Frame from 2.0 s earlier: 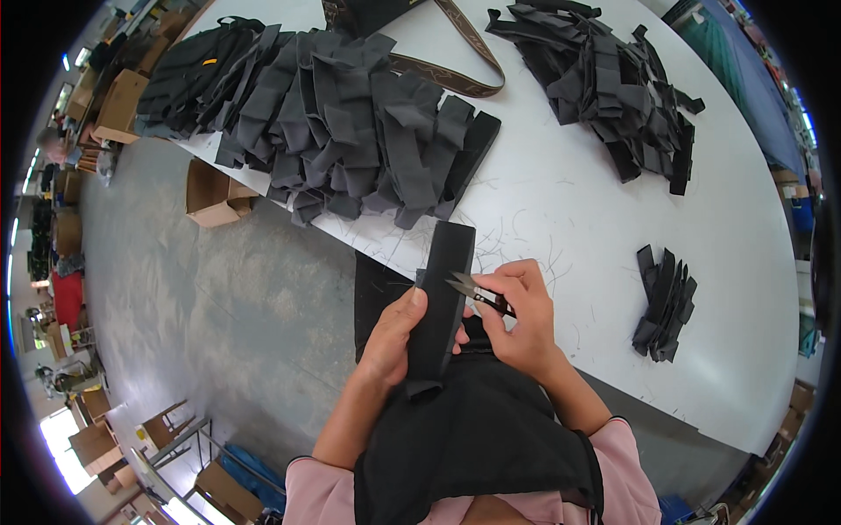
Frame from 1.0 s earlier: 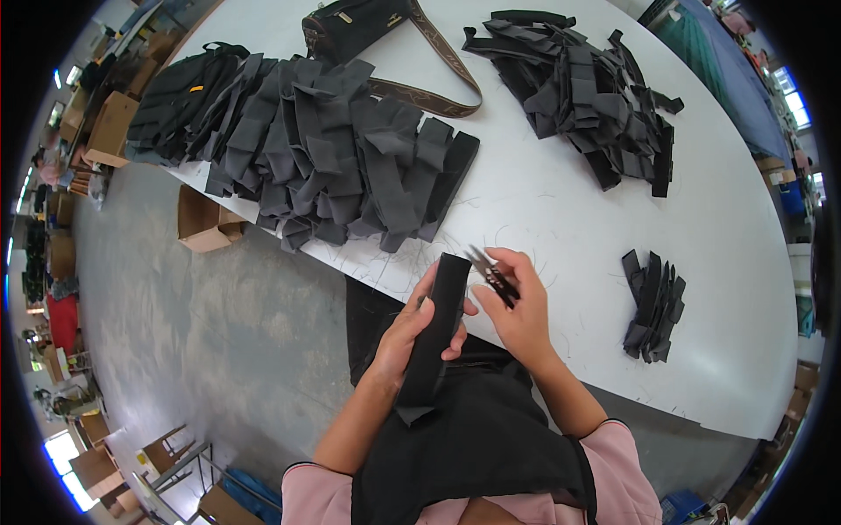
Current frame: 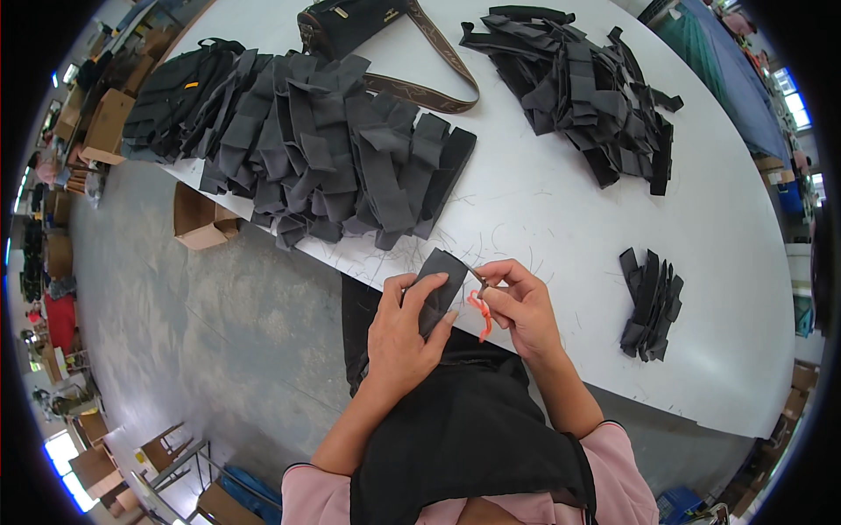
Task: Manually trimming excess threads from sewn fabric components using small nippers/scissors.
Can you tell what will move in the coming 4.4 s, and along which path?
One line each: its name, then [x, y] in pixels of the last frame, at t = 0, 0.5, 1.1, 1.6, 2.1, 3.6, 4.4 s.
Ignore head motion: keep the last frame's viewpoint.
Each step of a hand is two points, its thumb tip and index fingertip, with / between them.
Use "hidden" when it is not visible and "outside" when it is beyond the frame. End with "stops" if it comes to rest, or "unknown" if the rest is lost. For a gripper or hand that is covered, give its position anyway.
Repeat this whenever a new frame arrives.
dark grey sewn fabric strap: [438, 291] [434, 293] [424, 327] [424, 327] [426, 323] [436, 329] [432, 323]
black thread nippers with orange loop: [482, 283] [488, 280] [480, 278] [463, 313] [457, 315] [454, 317] [445, 351]
left hand: [448, 315]/[437, 275] [457, 316]/[419, 266] [431, 313]/[433, 299] [431, 312]/[426, 291] [435, 318]/[414, 277] [444, 344]/[424, 275] [431, 326]/[433, 313]
right hand: [485, 291]/[479, 272] [477, 288]/[474, 267] [465, 292]/[469, 277] [466, 316]/[465, 300] [458, 319]/[457, 300] [465, 326]/[462, 309] [441, 348]/[440, 342]

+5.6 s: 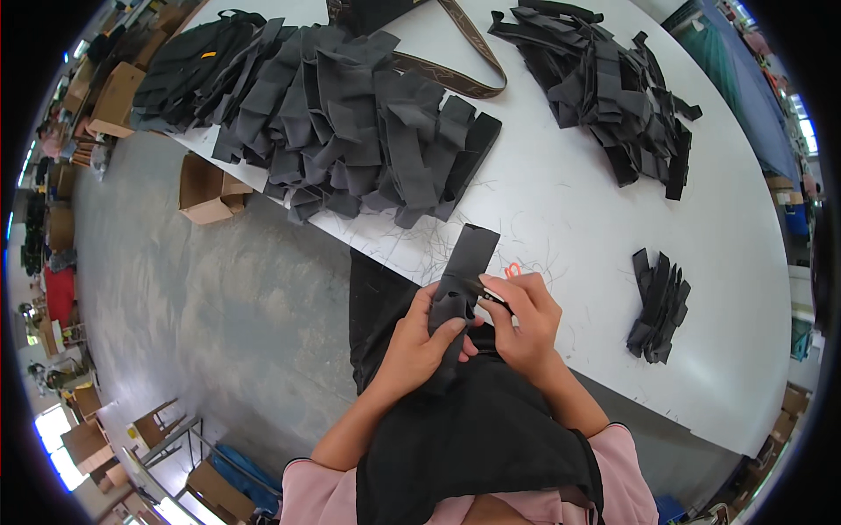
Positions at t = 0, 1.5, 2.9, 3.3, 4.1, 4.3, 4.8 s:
dark grey sewn fabric strap: [455, 303] [460, 303] [428, 292] [435, 299] [438, 303] [436, 302] [430, 298]
black thread nippers with orange loop: [488, 294] [479, 295] [474, 327] [464, 319] [469, 320] [467, 320] [492, 318]
left hand: [460, 319]/[453, 288] [466, 327]/[452, 283] [421, 299]/[438, 272] [428, 304]/[443, 281] [435, 307]/[448, 282] [432, 302]/[443, 279] [426, 297]/[441, 275]
right hand: [490, 299]/[489, 280] [487, 298]/[484, 281] [475, 332]/[481, 308] [472, 324]/[474, 307] [482, 329]/[477, 314] [479, 329]/[477, 316] [487, 327]/[488, 306]

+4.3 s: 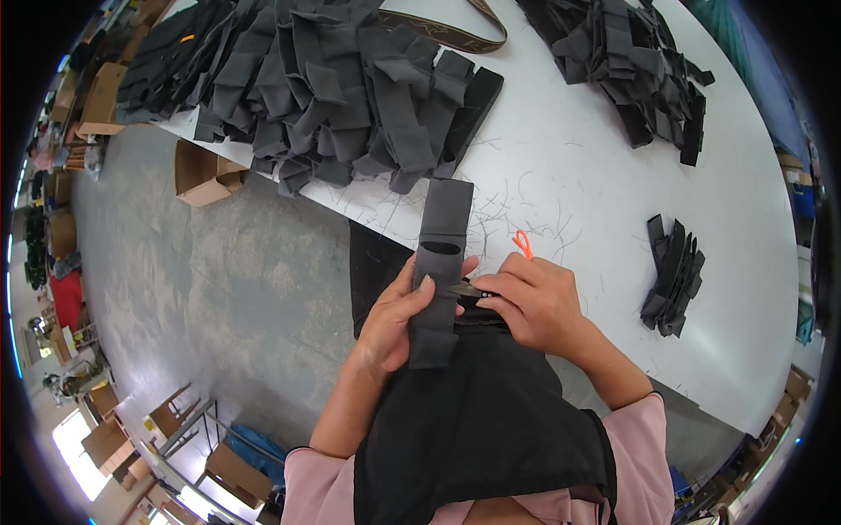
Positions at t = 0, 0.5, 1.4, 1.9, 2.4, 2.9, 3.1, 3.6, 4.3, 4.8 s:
dark grey sewn fabric strap: [439, 273] [432, 268] [445, 276] [445, 292] [444, 295] [446, 296] [448, 296] [398, 239] [433, 249] [416, 240]
black thread nippers with orange loop: [474, 293] [502, 291] [487, 296] [469, 298] [469, 300] [466, 304] [469, 302] [473, 325] [472, 330] [466, 327]
left hand: [434, 274]/[447, 247] [427, 268]/[444, 242] [445, 281]/[449, 264] [451, 306]/[455, 290] [454, 307]/[454, 294] [460, 311]/[461, 300] [457, 306]/[460, 294] [386, 230]/[404, 219] [419, 232]/[439, 231] [400, 223]/[423, 218]
right hand: [488, 303]/[485, 289] [496, 300]/[498, 277] [488, 303]/[488, 283] [478, 306]/[472, 287] [478, 307]/[472, 288] [477, 308]/[471, 290] [480, 305]/[472, 291] [476, 328]/[473, 309] [481, 338]/[472, 326] [470, 336]/[472, 320]

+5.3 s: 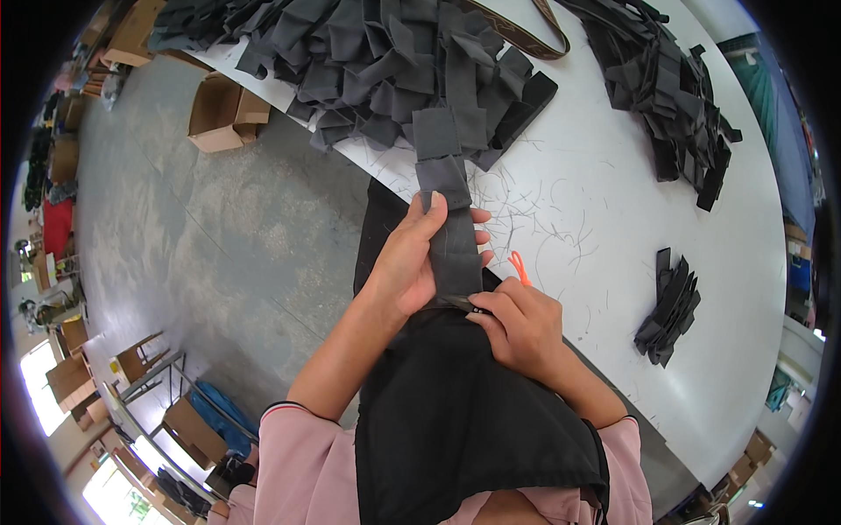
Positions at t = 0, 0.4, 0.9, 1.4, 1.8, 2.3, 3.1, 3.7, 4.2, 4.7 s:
dark grey sewn fabric strap: [449, 213] [456, 203] [443, 198] [454, 203] [455, 204] [457, 208] [458, 212] [465, 216] [480, 242] [486, 248]
black thread nippers with orange loop: [465, 306] [512, 276] [497, 306] [500, 284] [495, 290] [492, 288] [479, 295] [508, 264] [548, 236] [559, 220]
left hand: [436, 191]/[456, 194] [445, 190]/[463, 186] [440, 181]/[451, 181] [448, 190]/[457, 189] [447, 191]/[458, 189] [450, 197]/[461, 195] [451, 204]/[464, 202] [450, 213]/[470, 208] [474, 253]/[460, 222] [515, 291]/[489, 262]
right hand: [475, 314]/[481, 302] [486, 293]/[496, 264] [487, 318]/[494, 283] [503, 294]/[511, 270] [505, 303]/[511, 280] [502, 300]/[507, 279] [485, 306]/[492, 287] [498, 288]/[507, 265] [530, 219]/[526, 212] [477, 204]/[470, 207]

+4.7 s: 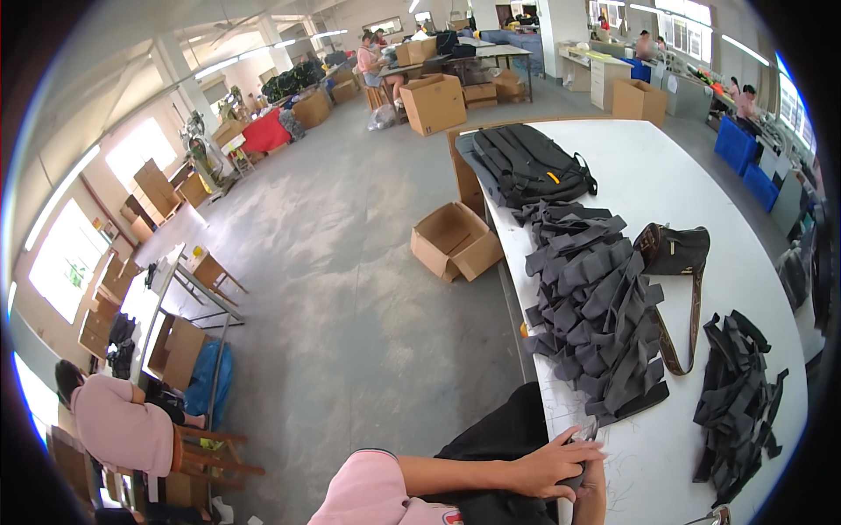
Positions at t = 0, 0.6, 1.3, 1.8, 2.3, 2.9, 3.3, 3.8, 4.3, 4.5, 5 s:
dark grey sewn fabric strap: [578, 462] [562, 465] [568, 449] [568, 452] [567, 450] [567, 454] [567, 455] [562, 457] [567, 459] [556, 454] [558, 456]
black thread nippers with orange loop: [623, 468] [635, 460] [591, 470] [591, 471] [587, 473] [586, 474] [587, 477] [587, 477] [585, 476] [593, 476] [567, 498]
left hand: [576, 492]/[571, 472] [568, 473]/[561, 458] [573, 452]/[579, 446] [573, 456]/[579, 449] [573, 456]/[576, 448] [571, 459]/[577, 450] [570, 461]/[576, 453] [566, 467]/[574, 458] [570, 466]/[576, 460] [576, 433]/[561, 446] [592, 421]/[593, 432]
right hand: [583, 442]/[577, 442] [620, 453]/[610, 463] [584, 473]/[598, 464] [585, 474]/[597, 465] [583, 477]/[596, 469] [582, 478]/[596, 469] [580, 479]/[593, 470] [582, 478]/[594, 468] [581, 475]/[592, 469] [579, 478]/[594, 471] [557, 498]/[568, 479]

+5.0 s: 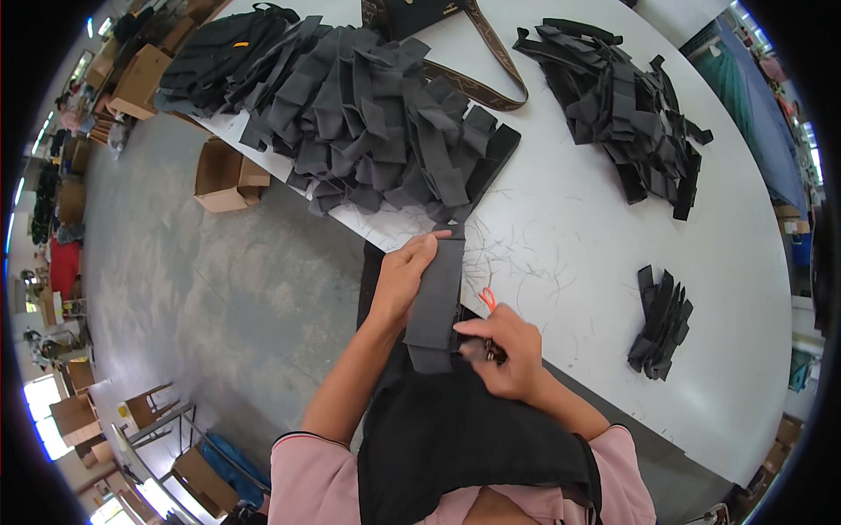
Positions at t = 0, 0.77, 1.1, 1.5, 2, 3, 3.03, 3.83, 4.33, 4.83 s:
dark grey sewn fabric strap: [436, 299] [448, 287] [454, 287] [457, 288] [458, 298] [451, 303] [452, 303] [459, 309] [451, 304] [447, 303]
black thread nippers with orange loop: [484, 348] [494, 291] [500, 289] [497, 299] [500, 303] [511, 300] [510, 302] [509, 330] [494, 278] [497, 326]
left hand: [436, 235]/[454, 240] [456, 304]/[456, 295] [452, 290]/[452, 295] [453, 288]/[452, 294] [456, 295]/[450, 300] [442, 286]/[451, 293] [440, 286]/[450, 291] [450, 286]/[451, 284] [453, 280]/[460, 293] [444, 279]/[448, 289]
right hand: [474, 352]/[460, 332] [469, 292]/[471, 301] [485, 290]/[492, 283] [496, 306]/[505, 287] [497, 308]/[504, 290] [503, 310]/[513, 288] [503, 311]/[512, 288] [494, 325]/[503, 292] [475, 278]/[477, 274] [489, 335]/[493, 312]

